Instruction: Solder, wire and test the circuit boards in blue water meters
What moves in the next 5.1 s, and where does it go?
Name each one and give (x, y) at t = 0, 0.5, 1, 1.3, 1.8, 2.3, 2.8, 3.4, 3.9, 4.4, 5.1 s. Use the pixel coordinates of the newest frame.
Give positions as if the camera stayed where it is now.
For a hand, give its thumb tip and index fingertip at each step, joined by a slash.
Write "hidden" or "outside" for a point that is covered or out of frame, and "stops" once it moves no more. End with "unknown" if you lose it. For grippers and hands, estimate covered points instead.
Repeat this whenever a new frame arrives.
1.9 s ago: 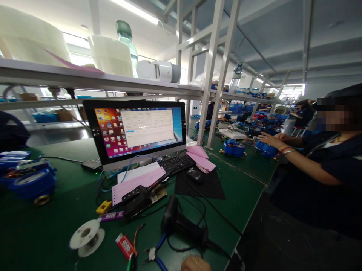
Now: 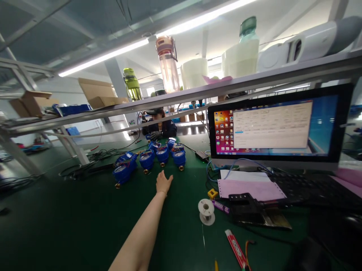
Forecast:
blue water meter with exposed circuit board: (179, 157) (179, 155) (176, 177) (159, 232) outside outside outside stops
left hand: (171, 175)/(163, 171) (184, 154)/(175, 153) (180, 179)/(167, 172) (153, 252)/(148, 220) outside/(139, 258) outside/(166, 244) outside/(176, 245) outside/(170, 242) outside/(171, 245) stops

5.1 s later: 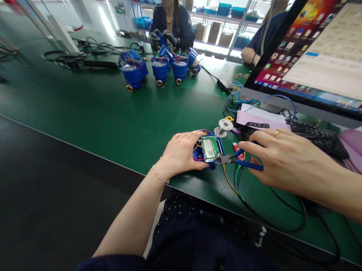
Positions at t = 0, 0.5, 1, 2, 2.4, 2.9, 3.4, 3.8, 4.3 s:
blue water meter with exposed circuit board: (206, 150) (206, 151) (205, 149) (200, 145) stops
blue-handled cutting pliers: (236, 160) (233, 157) (234, 155) (230, 140) stops
left hand: (207, 165)/(206, 134) (206, 165)/(206, 135) (206, 161)/(205, 131) (208, 150)/(207, 127) stops
right hand: (250, 158)/(240, 148) (246, 157)/(240, 152) (245, 153)/(238, 141) (240, 140)/(232, 130) (239, 140)/(231, 131) (241, 138)/(232, 130) (244, 136)/(234, 132) (241, 138)/(232, 131) (242, 139)/(231, 131)

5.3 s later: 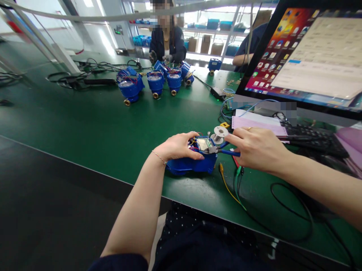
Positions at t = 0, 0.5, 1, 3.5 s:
blue-handled cutting pliers: (221, 149) (222, 149) (221, 151) (303, 212)
left hand: (204, 159)/(202, 136) (204, 160)/(202, 137) (204, 159)/(202, 137) (200, 158)/(184, 140)
right hand: (236, 147)/(227, 142) (236, 149)/(225, 142) (236, 148)/(229, 143) (304, 216)/(311, 207)

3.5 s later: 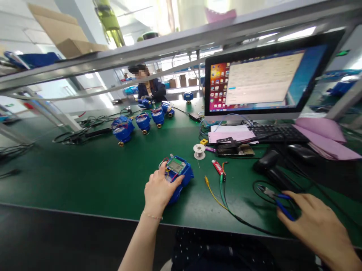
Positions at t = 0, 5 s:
blue water meter with exposed circuit board: (177, 175) (171, 121)
left hand: (181, 175)/(166, 163) (125, 129)/(118, 129)

